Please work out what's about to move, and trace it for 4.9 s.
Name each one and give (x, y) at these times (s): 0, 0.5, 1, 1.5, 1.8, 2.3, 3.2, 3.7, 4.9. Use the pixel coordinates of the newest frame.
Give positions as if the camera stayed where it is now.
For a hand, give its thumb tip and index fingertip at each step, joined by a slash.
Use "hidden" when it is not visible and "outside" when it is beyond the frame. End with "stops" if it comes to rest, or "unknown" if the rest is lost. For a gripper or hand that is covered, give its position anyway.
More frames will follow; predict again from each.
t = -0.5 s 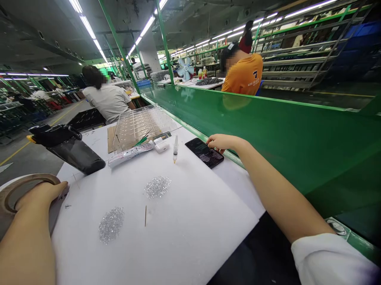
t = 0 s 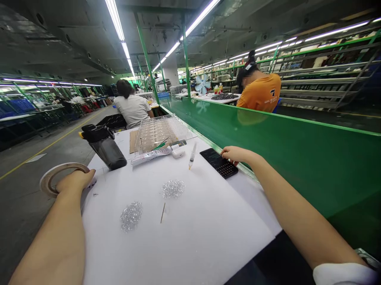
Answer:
roll of tape: (64, 179) hidden hidden hidden (77, 162) (88, 165) (90, 163) (91, 162) (87, 165)
left hand: (91, 170)/(84, 175) (90, 167)/(82, 172) (90, 174)/(79, 178) (93, 176)/(88, 176) (80, 161)/(79, 163) (87, 162)/(84, 163) (88, 165)/(81, 160) (94, 169)/(84, 163) (89, 168)/(75, 161)

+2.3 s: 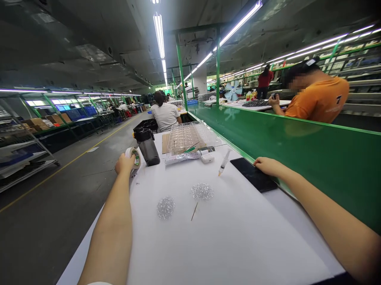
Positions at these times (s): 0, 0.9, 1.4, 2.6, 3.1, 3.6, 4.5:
left hand: (133, 156)/(130, 156) (133, 158)/(129, 154) (136, 162)/(130, 156) (134, 160)/(125, 153) (133, 161)/(124, 155) (133, 160)/(124, 154) (131, 161)/(123, 152)

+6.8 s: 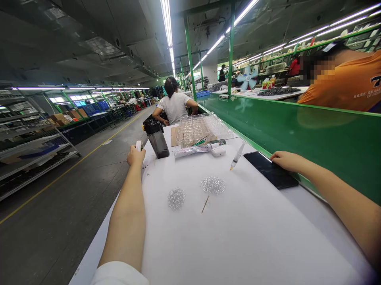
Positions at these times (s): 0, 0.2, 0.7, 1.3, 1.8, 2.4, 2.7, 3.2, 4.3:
left hand: (143, 151)/(138, 147) (143, 152)/(140, 147) (141, 150)/(137, 146) (139, 149)/(133, 146) (146, 153)/(139, 147) (143, 148)/(140, 146) (149, 153)/(145, 152) stops

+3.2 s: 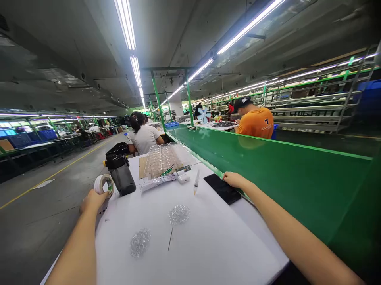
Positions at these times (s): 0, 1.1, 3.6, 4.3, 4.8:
roll of tape: (104, 186) (106, 186) (98, 196) (99, 192) (103, 192)
left hand: (108, 190)/(103, 191) (108, 189)/(103, 192) (102, 190)/(94, 190) (99, 197)/(96, 193) (105, 198)/(96, 189)

